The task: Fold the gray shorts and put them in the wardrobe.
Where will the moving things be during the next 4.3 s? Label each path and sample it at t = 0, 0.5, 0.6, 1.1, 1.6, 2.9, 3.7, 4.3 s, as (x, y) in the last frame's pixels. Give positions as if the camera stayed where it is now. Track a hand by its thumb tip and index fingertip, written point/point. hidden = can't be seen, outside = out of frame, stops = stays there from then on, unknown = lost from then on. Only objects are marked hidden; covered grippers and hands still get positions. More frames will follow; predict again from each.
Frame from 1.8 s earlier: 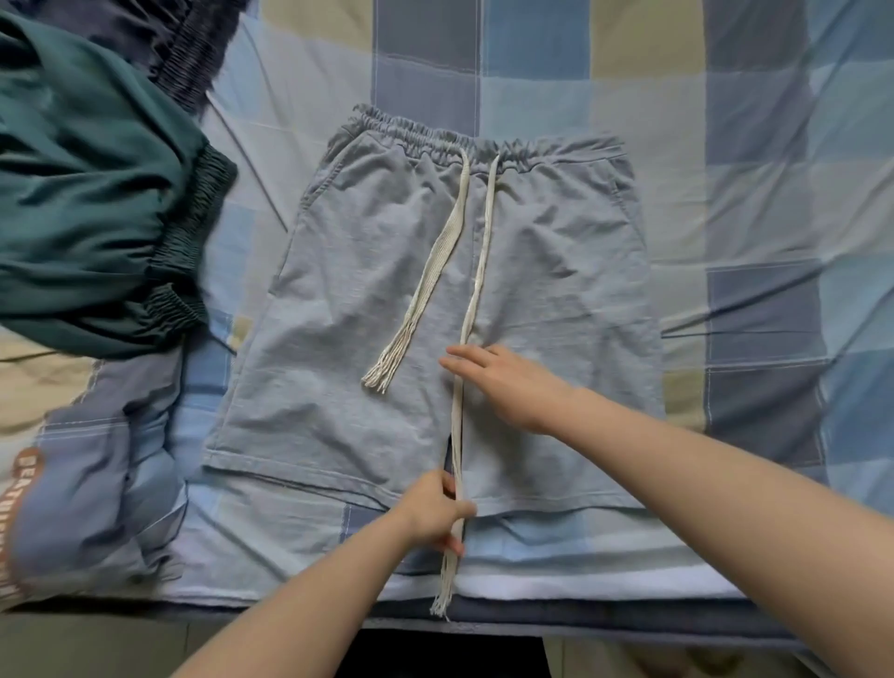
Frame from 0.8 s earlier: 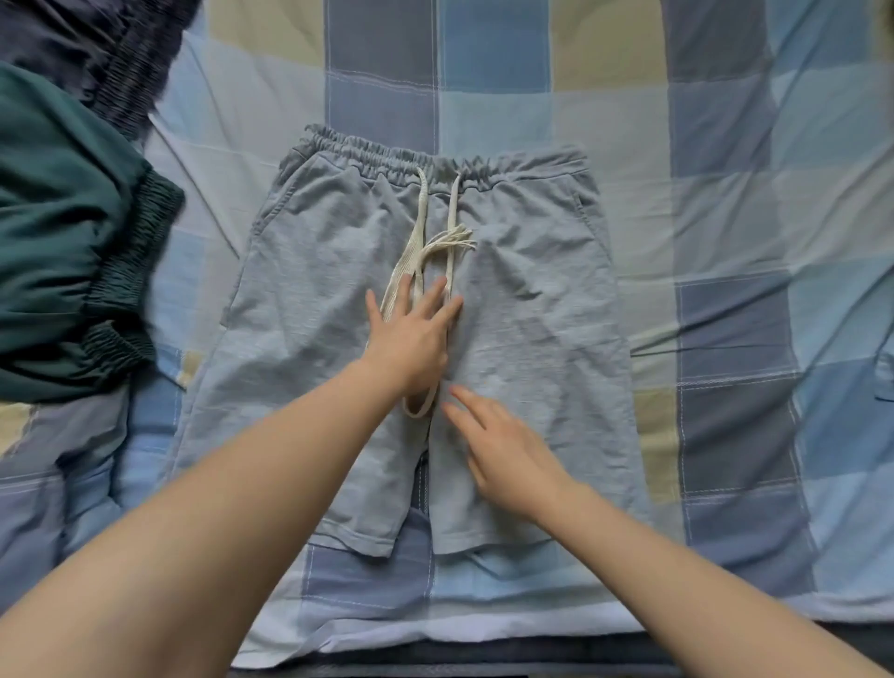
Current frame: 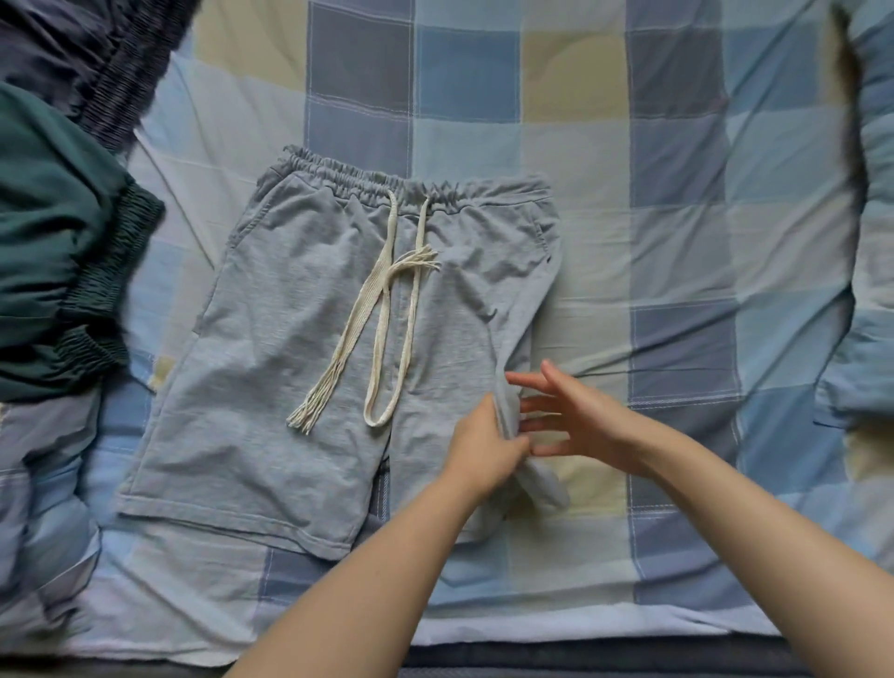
gray drawstring shorts: (370, 343) (355, 356) (338, 359) (251, 364) (253, 364) (324, 388) (311, 396) (310, 390)
left hand: (534, 442)/(525, 412) (412, 491)/(427, 485) (349, 492)/(375, 479) (175, 447)/(182, 446) (143, 479)/(142, 470) (218, 536)/(212, 529) (391, 550)/(371, 521) (164, 508)/(245, 490)
right hand: (538, 365)/(504, 384) (511, 235)/(514, 228) (477, 212)/(479, 208) (274, 174)/(273, 171) (219, 173)/(225, 177) (417, 564)/(411, 582) (355, 480)/(371, 481) (376, 509)/(359, 499)

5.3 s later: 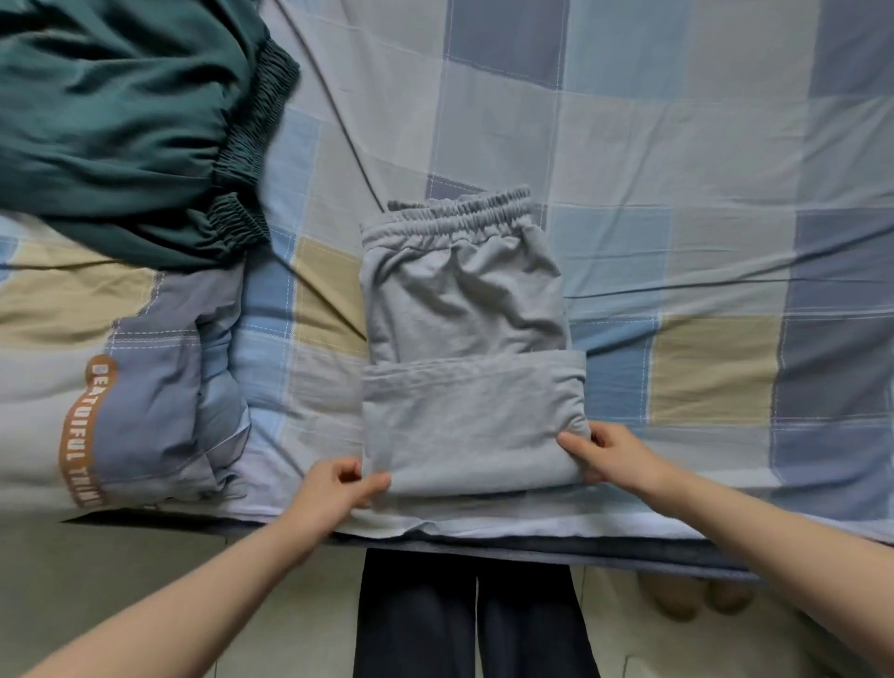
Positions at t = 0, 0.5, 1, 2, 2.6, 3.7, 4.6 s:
gray drawstring shorts: (469, 350) (469, 357) (487, 407) (486, 372) (563, 441) hidden hidden
left hand: (396, 483)/(382, 490) (372, 452)/(422, 434) (394, 471)/(446, 468) (366, 365)/(367, 376) (430, 403)/(383, 370) unknown
right hand: (555, 436)/(556, 451) (569, 424)/(518, 419) (598, 458)/(537, 453) (596, 325)/(581, 330) (627, 384)/(633, 329) unknown

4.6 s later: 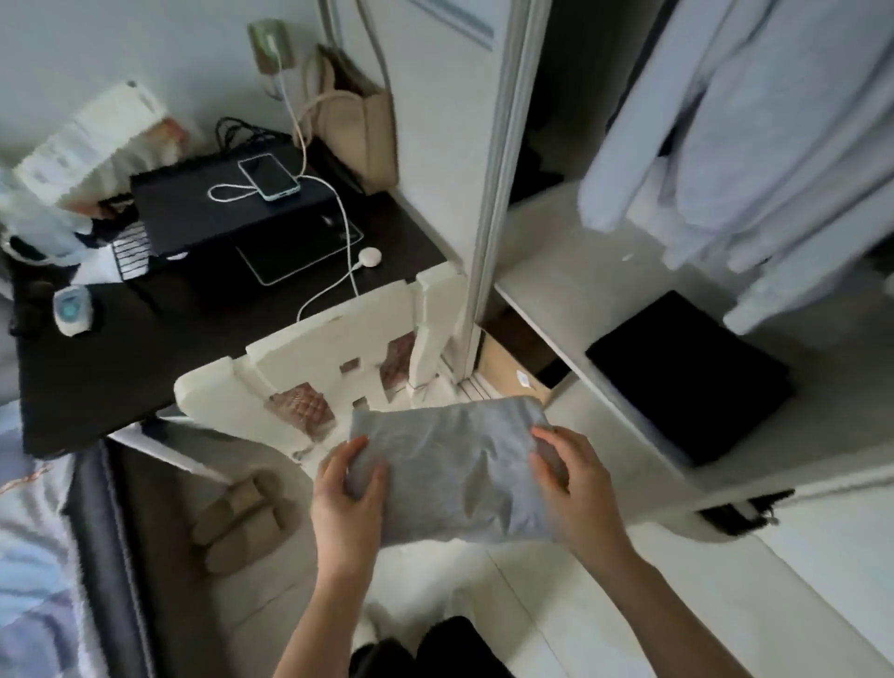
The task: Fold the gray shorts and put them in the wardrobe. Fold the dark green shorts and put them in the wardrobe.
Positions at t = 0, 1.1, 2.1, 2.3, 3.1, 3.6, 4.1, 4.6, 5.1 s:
gray drawstring shorts: (454, 471) (697, 351) (694, 346) (693, 342) (695, 355) hidden hidden hidden hidden
left hand: (384, 462)/(368, 436) (616, 371)/(637, 350) (589, 358)/(641, 340) (594, 353)/(644, 334) (520, 406)/(533, 391) outside outside outside outside
right hand: (532, 457)/(531, 433) (716, 414)/(748, 377) (707, 425)/(716, 406) (695, 428)/(726, 394) (553, 455)/(565, 418) (283, 645)/(265, 599) outside outside outside

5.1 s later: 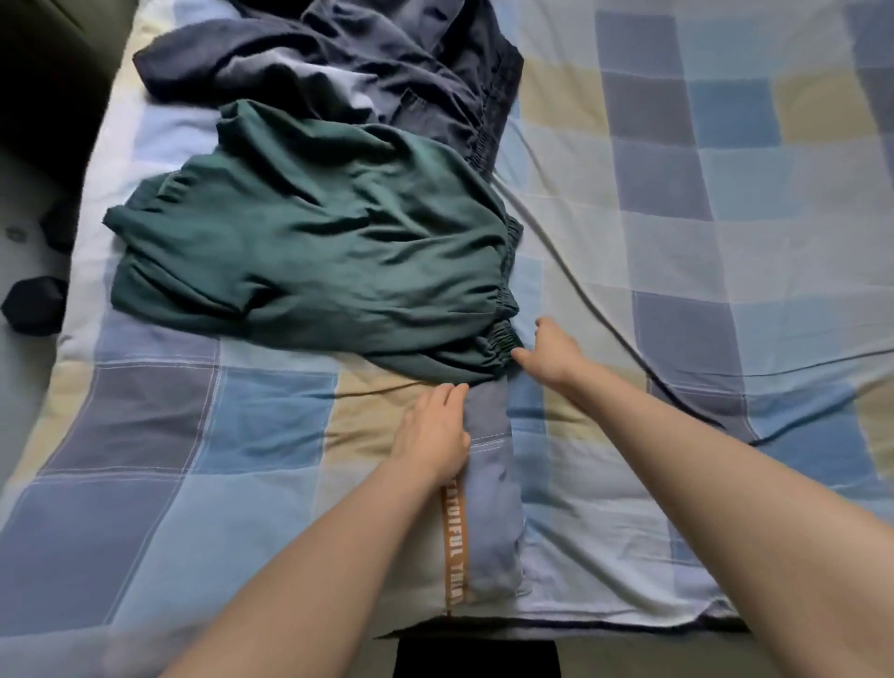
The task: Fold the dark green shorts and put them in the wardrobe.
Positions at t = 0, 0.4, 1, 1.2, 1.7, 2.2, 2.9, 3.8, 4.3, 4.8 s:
dark green shorts: (321, 240) (332, 240) (340, 418) outside hidden hidden hidden hidden outside hidden
left hand: (458, 422)/(459, 374) (484, 426)/(458, 351) outside unknown
right hand: (512, 349)/(537, 328) (486, 390)/(491, 393) outside/(621, 600) outside unknown

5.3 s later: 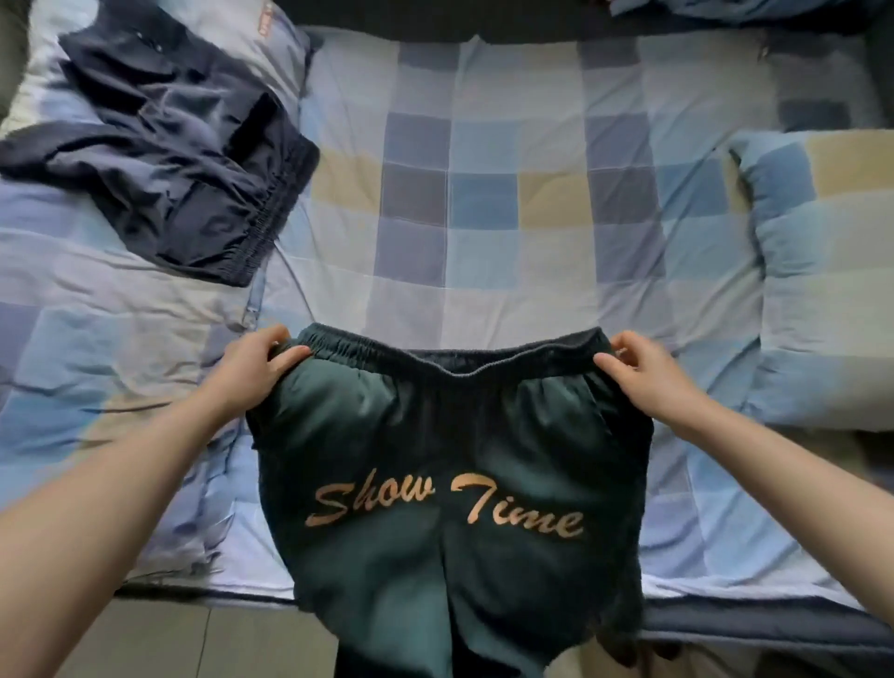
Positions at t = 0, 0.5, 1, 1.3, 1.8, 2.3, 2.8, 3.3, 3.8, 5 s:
dark green shorts: (450, 496) (450, 456) (461, 390) (456, 388) (452, 388) (452, 390) (442, 391) (431, 390) (376, 396) (377, 384)
left hand: (305, 351)/(281, 362) (333, 313)/(330, 317) (336, 387)/(325, 383) (322, 470)/(306, 461) (271, 499)/(270, 471) (472, 521)/(488, 485) (531, 440)/(530, 443) (493, 469)/(505, 470) (311, 479)/(307, 493) (280, 449)/(275, 464)
right hand: (595, 356)/(605, 364) (557, 312)/(559, 315) (508, 362)/(503, 354) (459, 472)/(455, 475) (437, 522)/(437, 526) (605, 472)/(642, 465) (547, 451)/(537, 454) (528, 301)/(532, 302) (405, 254)/(409, 264) (428, 435)/(420, 457)

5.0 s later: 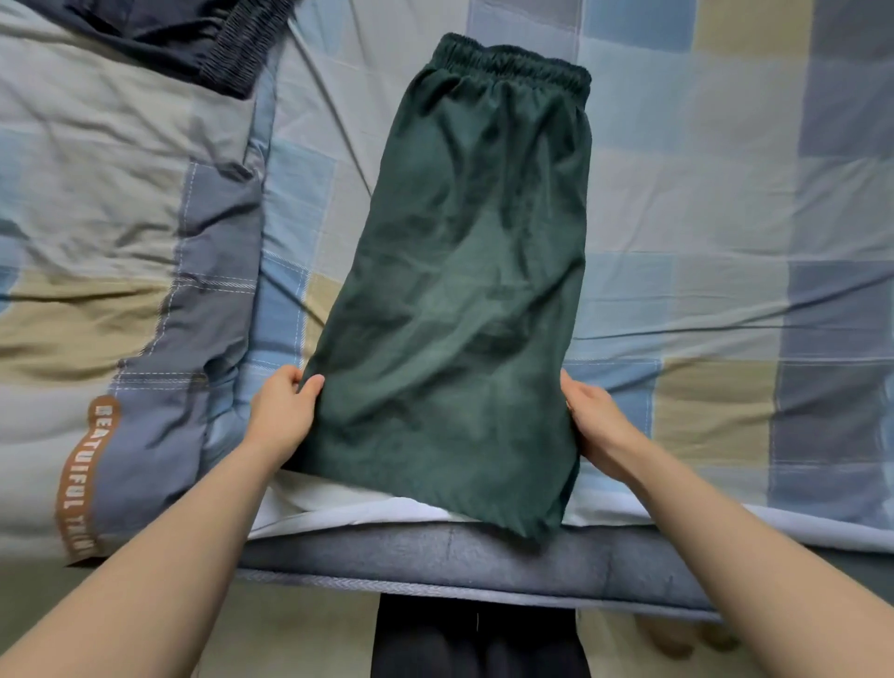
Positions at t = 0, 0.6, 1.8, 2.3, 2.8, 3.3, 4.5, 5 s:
dark green shorts: (468, 287) (476, 294) (474, 293) (469, 295) (465, 294) (489, 313) (482, 351) (519, 481)
left hand: (316, 375)/(308, 396) (356, 413)/(349, 407) (583, 450)/(551, 432) (433, 482)/(437, 484) (359, 381)/(406, 372) (409, 413)/(406, 407) (396, 425)/(439, 415) (432, 549)/(452, 508)
right hand: (548, 369)/(529, 399) (584, 387)/(565, 379) (539, 377)/(564, 382) (547, 407)/(520, 404) (543, 432)/(502, 415) (597, 408)/(589, 427) (585, 407)/(541, 405) (630, 519)/(590, 508)

